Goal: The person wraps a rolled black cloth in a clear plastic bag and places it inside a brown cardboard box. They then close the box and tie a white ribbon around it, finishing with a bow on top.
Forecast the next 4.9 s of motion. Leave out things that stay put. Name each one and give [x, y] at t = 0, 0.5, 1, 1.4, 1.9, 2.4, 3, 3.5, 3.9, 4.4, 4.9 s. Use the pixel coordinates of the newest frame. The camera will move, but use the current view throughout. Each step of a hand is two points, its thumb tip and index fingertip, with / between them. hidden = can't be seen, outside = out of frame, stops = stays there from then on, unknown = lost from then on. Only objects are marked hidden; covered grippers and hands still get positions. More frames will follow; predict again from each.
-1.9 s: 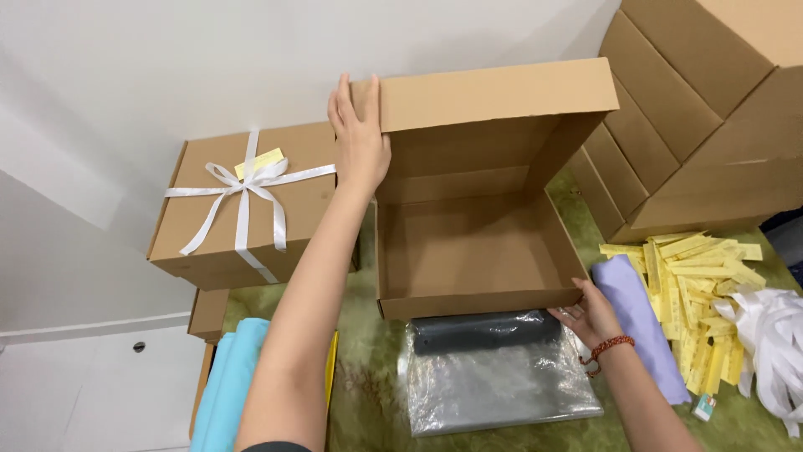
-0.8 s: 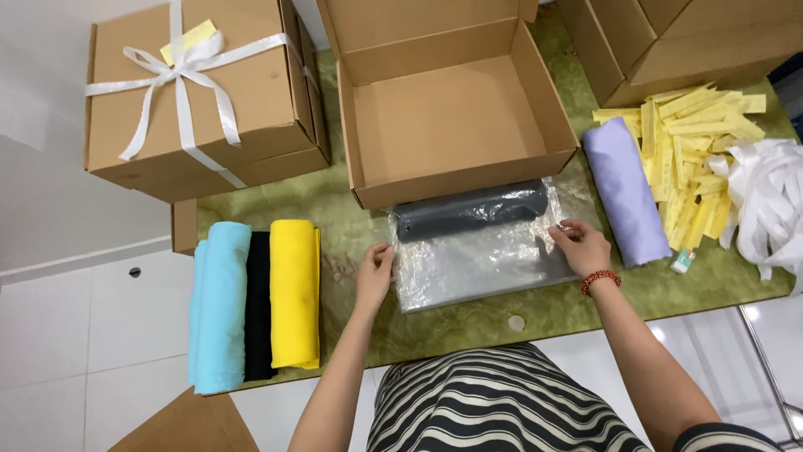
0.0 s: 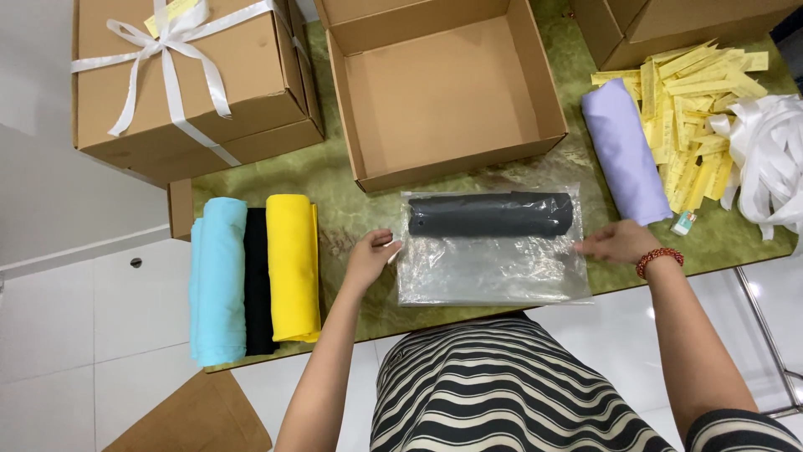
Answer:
brown cardboard box with hinged lid: [439, 90] [439, 90] [439, 90] [439, 90] [439, 90] [427, 20] [433, 29] [456, 91] [455, 115] [452, 122] [448, 126]
rolled black cloth in clear plastic bag: [491, 236] [489, 237] [497, 219] [464, 107] [449, 114] [444, 129] [444, 129] [444, 129] hidden hidden hidden
left hand: [403, 244]/[390, 233] [417, 210]/[397, 214] [417, 190]/[406, 190] [367, 88]/[365, 90] [390, 103]/[373, 98] [377, 116]/[355, 82] [355, 162]/[353, 136] [351, 176]/[345, 148] [317, 181]/[325, 167] [336, 170]/[333, 157] [360, 177]/[345, 175]
right hand: [572, 249]/[587, 247] [557, 203]/[574, 213] [570, 190]/[586, 185] [530, 66]/[543, 55] [489, 76]/[499, 61] outside outside [581, 60]/[571, 62] [583, 160]/[598, 105] [600, 190]/[568, 145] [568, 208]/[554, 166]

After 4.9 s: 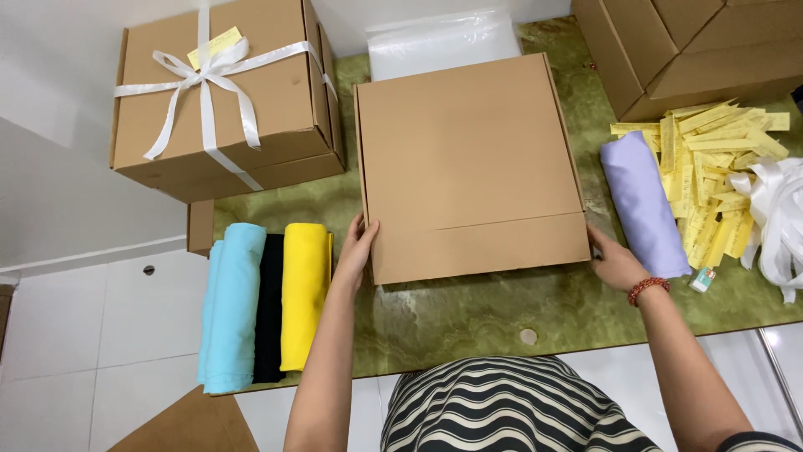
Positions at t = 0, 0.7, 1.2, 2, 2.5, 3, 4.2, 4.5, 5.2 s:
brown cardboard box with hinged lid: [469, 172] [470, 172] [489, 138] [508, 135] [505, 131] [503, 124] [494, 173] [482, 182] [482, 184]
left hand: [380, 218]/[364, 212] [378, 202]/[363, 190] [333, 141]/[342, 128] [296, 163]/[319, 140] [300, 158]/[316, 136] [301, 153]/[314, 141] [352, 205]/[357, 182] [390, 229]/[371, 223] [415, 239]/[417, 216]
right hand: [586, 261]/[573, 218] [569, 168]/[571, 170] [643, 118]/[616, 91] [743, 75]/[679, 59] [755, 70]/[677, 53] [753, 58]/[675, 45] [676, 161]/[623, 145] [580, 211]/[593, 208] [590, 226]/[592, 224]

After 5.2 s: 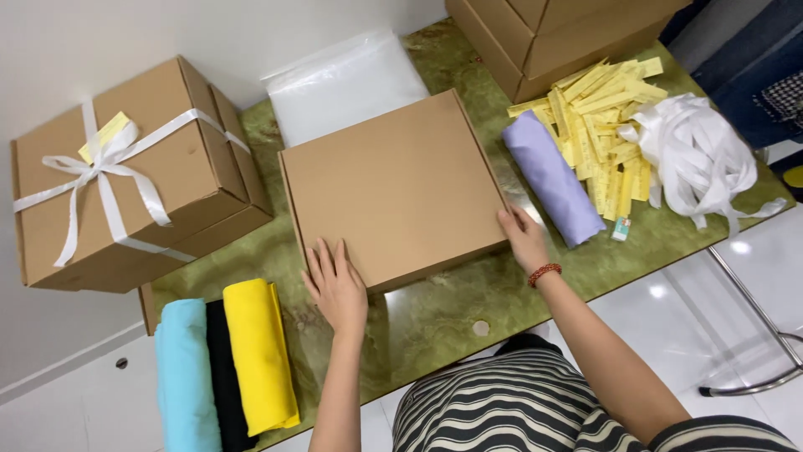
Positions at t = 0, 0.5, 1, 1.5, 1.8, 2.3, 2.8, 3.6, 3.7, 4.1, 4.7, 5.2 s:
brown cardboard box with hinged lid: [395, 195] [412, 213] stops
length of white ribbon: hidden hidden [712, 175] [723, 150] [651, 156] [521, 285] outside outside outside [453, 447] [432, 450] outside
left hand: [345, 264]/[340, 242] [531, 212]/[528, 192] [732, 219]/[722, 206] [741, 122]/[742, 120] [694, 126]/[675, 114] [515, 277]/[493, 253] outside outside/[453, 444] [384, 451]/[458, 430] [399, 386]/[430, 359] [342, 441]/[365, 401] outside
right hand: [499, 207]/[506, 203] [581, 211]/[571, 202] [759, 193]/[745, 192] [723, 179]/[687, 205] [666, 170]/[639, 187] [546, 296]/[509, 268] [454, 415]/[443, 402] outside/[394, 446] outside/[396, 438] [421, 449]/[407, 431] [444, 405]/[438, 394] [427, 401]/[399, 395]

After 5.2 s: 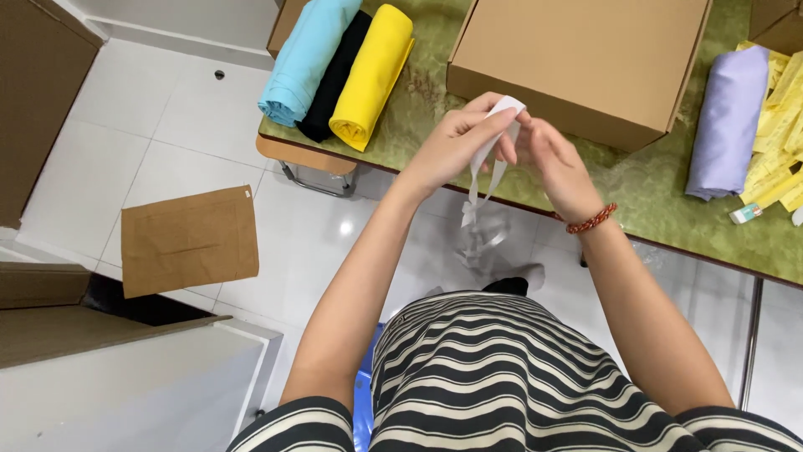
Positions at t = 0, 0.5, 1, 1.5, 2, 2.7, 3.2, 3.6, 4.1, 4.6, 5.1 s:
length of white ribbon: [489, 157] [494, 167] [517, 151] [533, 144] [493, 200] [457, 194] [511, 172] [595, 135] [621, 55] [589, 40] [582, 47]
left hand: [514, 115]/[521, 155] [505, 139]/[493, 174] [431, 154]/[415, 174] [388, 159]/[378, 172] [495, 172]/[515, 183] [444, 177]/[457, 175] [454, 179]/[445, 190] [462, 129]/[446, 139] [487, 21]/[476, 27] [471, 8]/[471, 7] [474, 14]/[475, 18]
right hand: [530, 128]/[499, 125] [527, 132]/[523, 165] [610, 135]/[614, 141] [698, 109]/[704, 122] [487, 176]/[488, 184] [481, 175]/[483, 180] [565, 156]/[569, 163] [742, 130]/[739, 140] [769, 75]/[759, 92] [719, 67]/[719, 72] [695, 71]/[691, 82]

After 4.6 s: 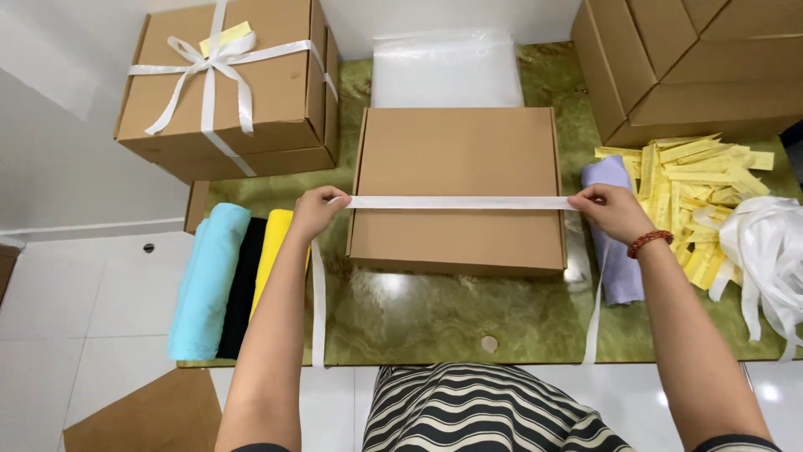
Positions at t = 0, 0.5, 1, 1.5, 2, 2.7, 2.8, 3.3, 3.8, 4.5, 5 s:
brown cardboard box with hinged lid: [457, 188] [457, 188] [465, 216] [466, 213] [468, 226] [477, 148] stops
length of white ribbon: [458, 202] [458, 196] [463, 213] [464, 212] [465, 207] [351, 252] [354, 253] [530, 233] [467, 224] stops
left hand: [346, 200]/[347, 197] [354, 195]/[356, 197] [352, 209]/[354, 217] [354, 210]/[357, 214] [346, 204]/[347, 213] [333, 175]/[334, 179] [335, 179]/[332, 189] [362, 213]/[366, 209] [405, 224]/[411, 213] [465, 216]/[460, 213] [464, 219]/[463, 222]
right hand: [573, 202]/[575, 202] [559, 190]/[561, 196] [570, 205]/[567, 209] [573, 207]/[568, 209] [578, 225]/[567, 220] [595, 171]/[588, 168] [599, 168]/[594, 167] [548, 197]/[540, 198] [472, 211]/[472, 221] [456, 222]/[454, 228] [461, 221]/[456, 225]

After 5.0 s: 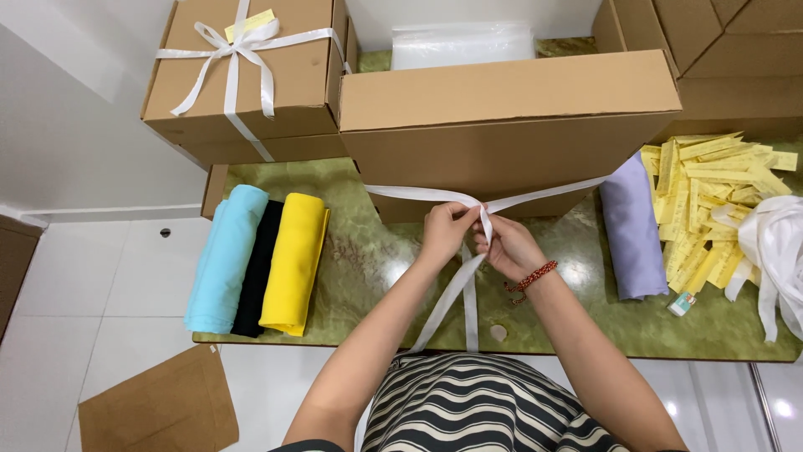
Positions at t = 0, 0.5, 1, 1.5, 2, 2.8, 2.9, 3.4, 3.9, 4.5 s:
length of white ribbon: [482, 210] [485, 210] [486, 214] [480, 211] [484, 208] [492, 181] [494, 184] [489, 186] [497, 191] [489, 189]
left hand: [480, 211]/[479, 213] [484, 211]/[484, 204] [477, 211]/[473, 211] [480, 209]/[474, 208] [456, 225]/[453, 232] outside outside [493, 203]/[484, 203] [522, 149]/[525, 148] [506, 82]/[515, 84]
right hand: [478, 212]/[472, 217] [481, 224]/[490, 219] [500, 216]/[498, 222] [483, 215]/[489, 222] [492, 204]/[496, 209] [500, 195]/[503, 211] [500, 196]/[501, 211] [503, 195]/[499, 197] [501, 199]/[492, 209] [490, 206]/[478, 211]

